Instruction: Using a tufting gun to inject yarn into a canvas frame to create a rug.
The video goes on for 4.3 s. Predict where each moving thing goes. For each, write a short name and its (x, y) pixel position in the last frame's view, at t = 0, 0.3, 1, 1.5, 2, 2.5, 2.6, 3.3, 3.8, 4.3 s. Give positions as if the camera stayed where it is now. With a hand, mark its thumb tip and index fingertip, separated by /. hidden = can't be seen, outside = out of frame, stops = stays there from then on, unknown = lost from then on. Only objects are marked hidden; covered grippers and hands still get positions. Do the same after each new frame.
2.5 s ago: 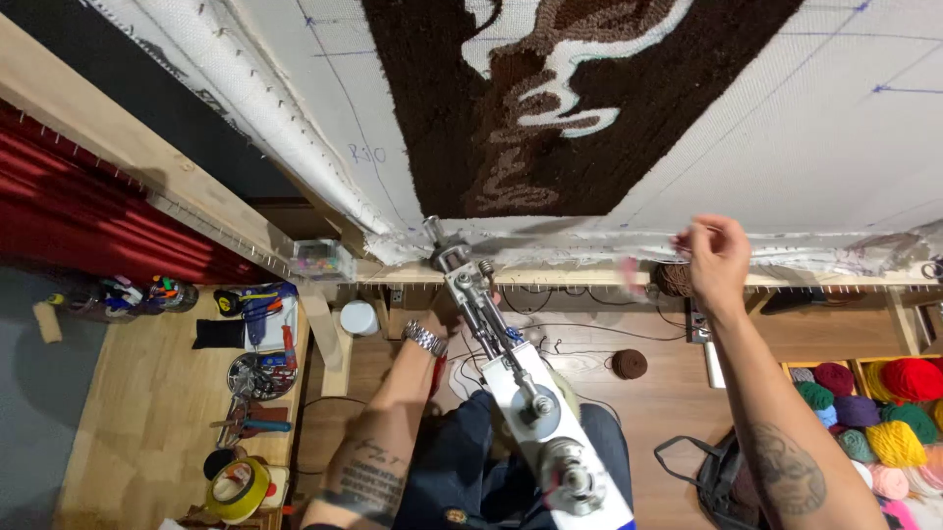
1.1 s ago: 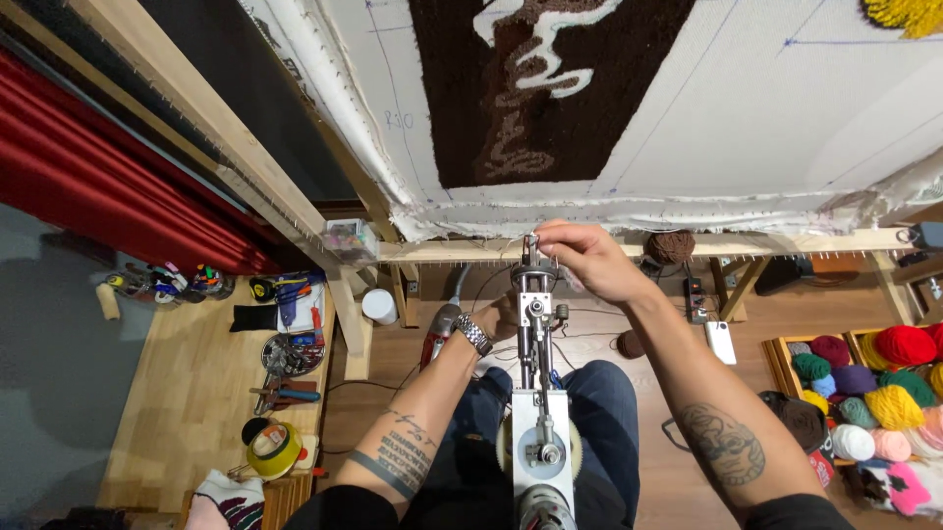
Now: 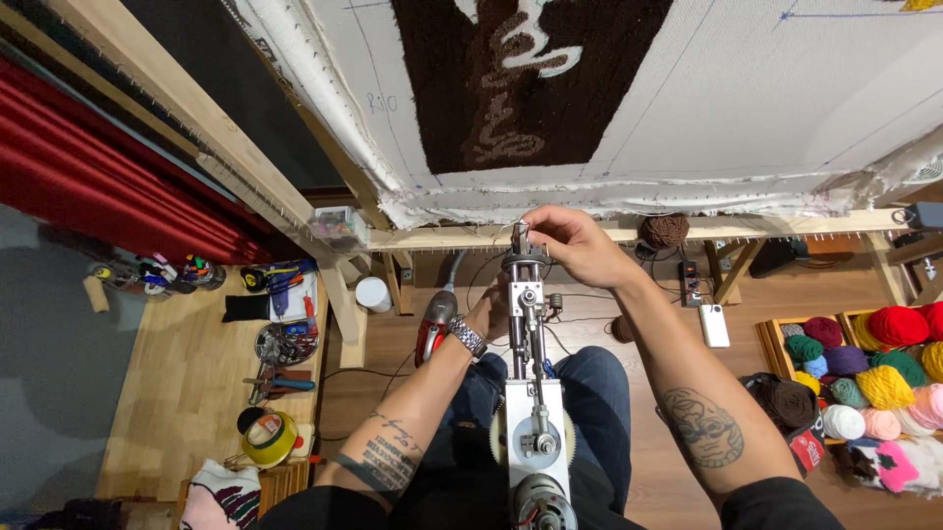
wire yarn threader with red and white tassel: hidden hidden (546, 254) (539, 259) (537, 264) (534, 268) (536, 273) (551, 271) (555, 267) hidden
brown yarn strand: hidden hidden hidden (548, 308) (546, 316) (546, 317) (545, 314) (558, 310) (521, 231) (533, 196)
left hand: (537, 302)/(539, 294) (507, 281)/(522, 276) (509, 289)/(515, 276) (518, 312)/(516, 289) (517, 305)/(518, 287) (525, 305)/(526, 270) (525, 300)/(528, 270) (510, 286)/(527, 278) (518, 308)/(521, 284) (511, 273)/(533, 262)
right hand: (529, 239)/(520, 233) (530, 239)/(521, 223) (545, 231)/(527, 211) (558, 279)/(547, 271) (544, 306)/(533, 287) (547, 309)/(543, 296) (551, 304)/(551, 295) (578, 309)/(566, 310) (520, 223)/(516, 214) (532, 221)/(529, 215)

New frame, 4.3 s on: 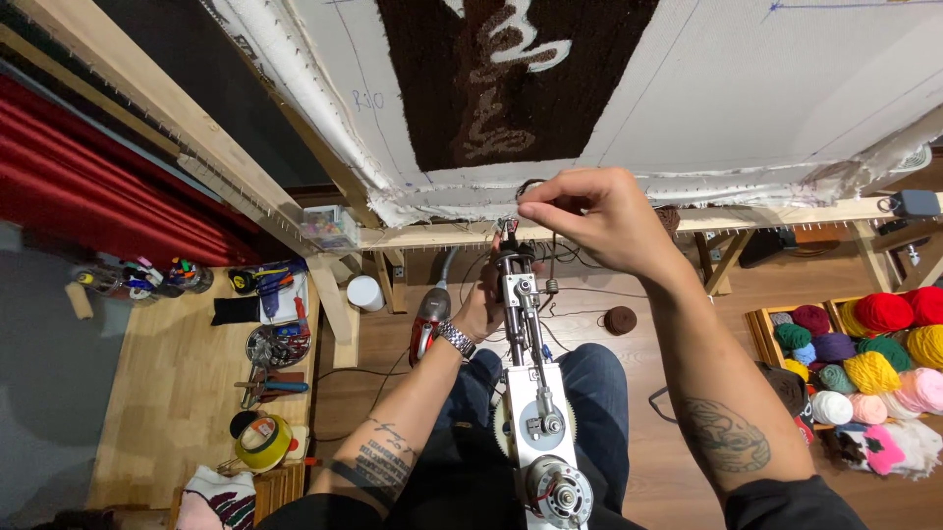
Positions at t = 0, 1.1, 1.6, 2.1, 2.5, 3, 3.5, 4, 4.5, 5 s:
brown yarn strand: (528, 185) (568, 204) (533, 226) (523, 223) (521, 220) (530, 212) (527, 208) (528, 210) stops
left hand: (506, 266)/(527, 254) (519, 291)/(526, 286) (520, 288)/(527, 287) (515, 279)/(527, 286) (514, 278)/(529, 281) (516, 283)/(527, 290) (512, 276)/(524, 279) (515, 282)/(525, 288) (515, 283)/(524, 290) (510, 277)/(524, 284)
right hand: (527, 210)/(524, 205) (572, 210)/(557, 193) (547, 221)/(542, 221) (532, 222)/(526, 203) (529, 223)/(524, 212) (536, 214)/(547, 201) (537, 207)/(534, 201) (536, 205)/(532, 201) (540, 208)/(534, 198) (536, 207)/(540, 208)

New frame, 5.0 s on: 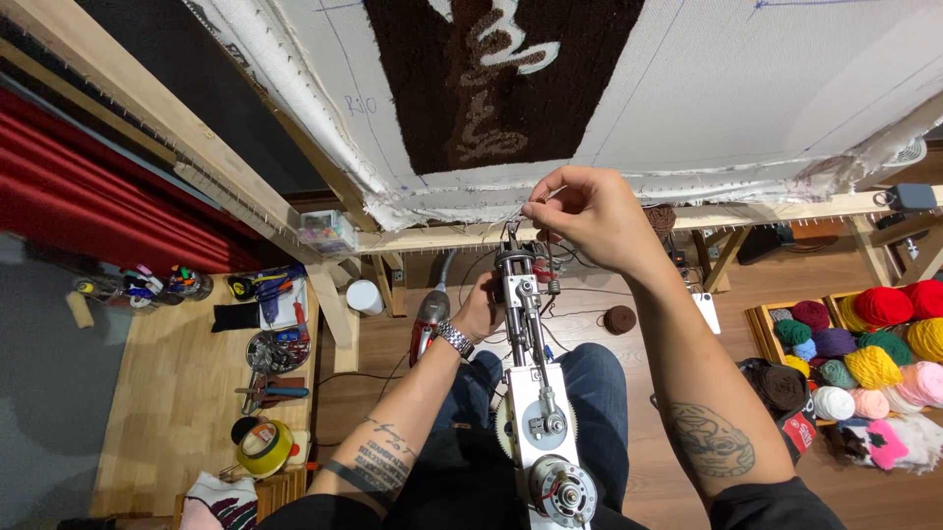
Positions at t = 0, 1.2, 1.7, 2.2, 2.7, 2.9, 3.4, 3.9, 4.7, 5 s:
wire yarn threader with red and white tassel: (542, 269) (543, 270) (544, 271) (543, 268) (546, 270) (548, 271) (551, 273) (551, 273) (544, 249) (546, 249)
brown yarn strand: (528, 212) (521, 206) (524, 216) (523, 215) (523, 226) (525, 228) (540, 255) (540, 255) (544, 268) (542, 267)
left hand: (508, 278)/(521, 285) (511, 296)/(514, 283) (518, 294)/(524, 290) (512, 277)/(523, 287) (519, 281)/(526, 287) (521, 285)/(527, 289) (522, 293)/(529, 291) (521, 285)/(529, 289) (515, 267)/(534, 272) (508, 261)/(532, 241)
right hand: (529, 207)/(534, 208) (536, 219)/(530, 210) (536, 231)/(533, 221) (533, 230)/(529, 221) (525, 227)/(532, 224) (527, 226)/(533, 223) (516, 237)/(512, 211) (544, 234)/(510, 216) (543, 233)/(534, 231) (551, 237)/(544, 236)

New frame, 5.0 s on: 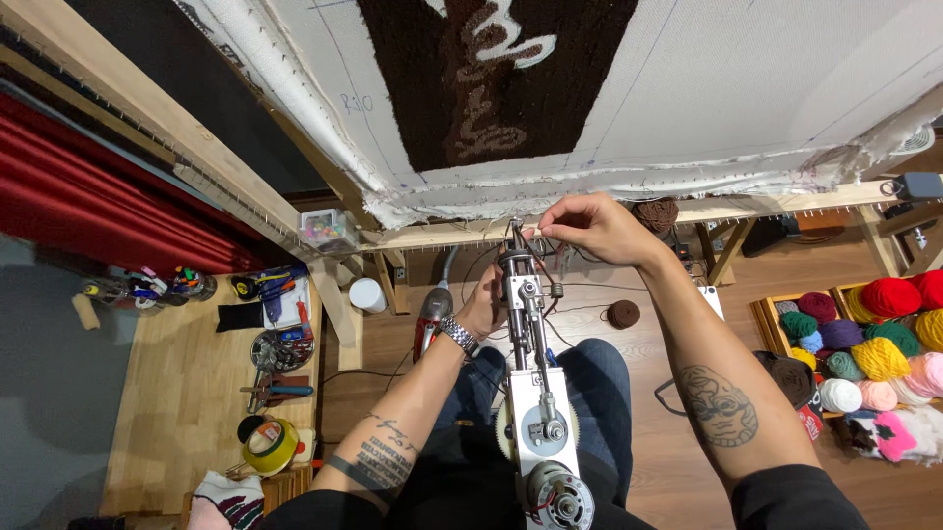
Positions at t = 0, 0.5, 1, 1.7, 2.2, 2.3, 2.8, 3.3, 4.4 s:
tufting gun: (536, 386) (532, 388) (530, 388) (529, 385) (531, 385) (529, 384) (529, 382) (523, 378) (509, 360)
wire yarn threader with red and white tassel: (544, 244) (587, 275) (585, 305) (564, 296) (575, 296) hidden hidden hidden (587, 162)
brown yarn strand: (541, 262) (536, 266) (536, 272) (534, 271) (561, 252) (558, 248) (547, 251) (545, 256) (526, 283)
left hand: (506, 257)/(530, 236) (507, 270)/(532, 263) (514, 284)/(526, 277) (511, 272)/(542, 266) (511, 269)/(546, 259) (511, 267)/(543, 260) (508, 274)/(530, 286) (500, 268)/(530, 280) (489, 255)/(526, 259)
right hand: (549, 232)/(542, 231) (569, 256)/(564, 255) (588, 281)/(579, 277) (600, 261)/(595, 263) (592, 241)/(589, 236) (584, 243)/(584, 238) (568, 237)/(579, 235) (582, 218)/(585, 227) (702, 149)/(695, 149)

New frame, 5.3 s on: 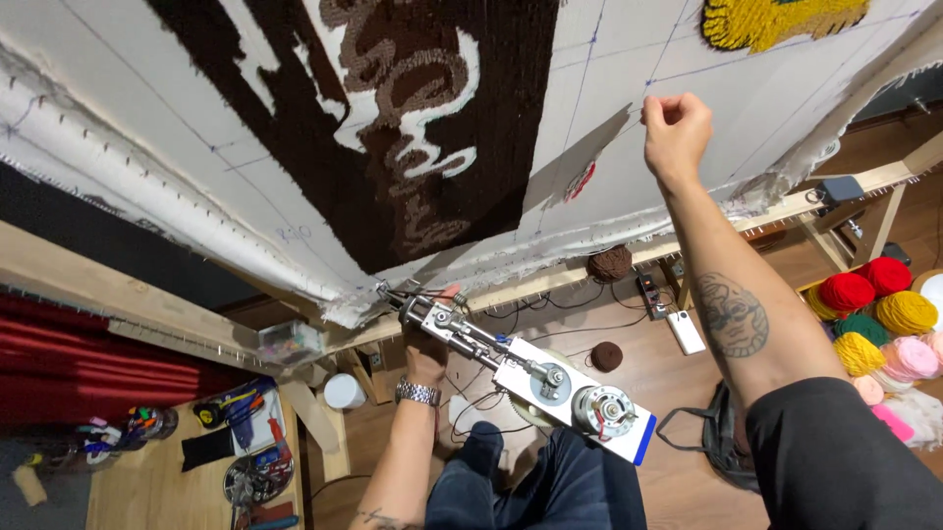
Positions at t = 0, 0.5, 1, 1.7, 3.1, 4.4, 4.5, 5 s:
tufting gun: (523, 368) (505, 348) (521, 274) (577, 210) (704, 116) outside outside outside
brown yarn strand: (474, 375) (457, 374) (465, 319) (491, 294) (539, 223) (500, 207) (489, 209) (459, 208)
left hand: (434, 306)/(453, 290) (426, 284)/(434, 279) (422, 263)/(425, 270) (490, 240)/(497, 240) (583, 151)/(586, 157) (530, 108)/(541, 118) (519, 110)/(528, 122) (480, 108)/(492, 121)
right hand: (649, 97)/(653, 112) (617, 175)/(616, 174) (617, 374)/(593, 342) (637, 265)/(638, 253) (790, 190)/(775, 193) (853, 60)/(788, 85) (845, 59)/(780, 85) (812, 52)/(762, 78)

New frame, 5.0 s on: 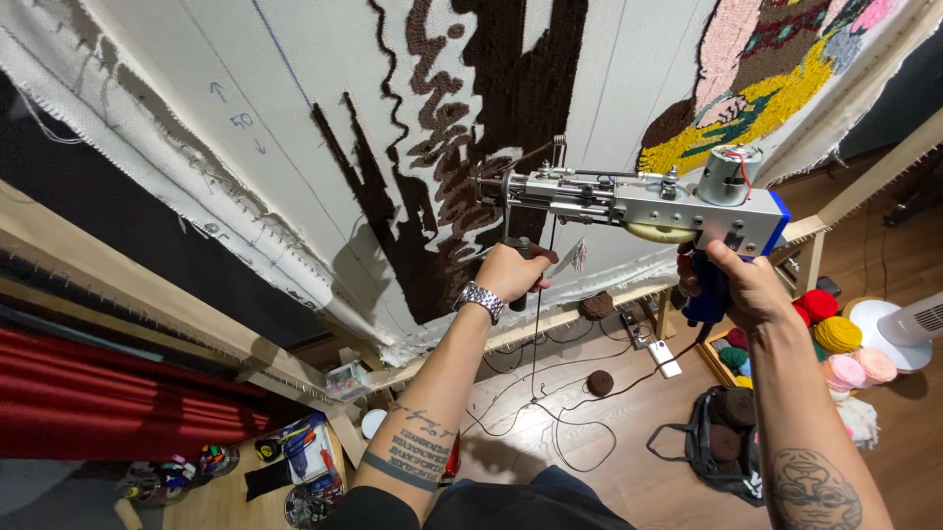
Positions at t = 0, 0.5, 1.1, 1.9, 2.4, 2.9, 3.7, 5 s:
tufting gun: (641, 202) (618, 218) (598, 263) (503, 207) (561, 247) (562, 244) (586, 217) (602, 167)
brown yarn strand: (538, 312) (520, 323) (522, 339) (625, 354) (530, 311) (516, 322) (487, 342) (513, 292)
left hand: (548, 259)/(552, 261) (538, 251)/(535, 238) (529, 250)/(528, 261) (446, 213)/(442, 224) (496, 252)/(492, 264) (500, 249)/(495, 263) (506, 231)/(516, 236) (518, 170)/(525, 164)
right hand: (715, 248)/(698, 244) (672, 261)/(677, 253) (636, 322)/(615, 288) (774, 460)/(785, 472) (916, 161)/(897, 172) unknown

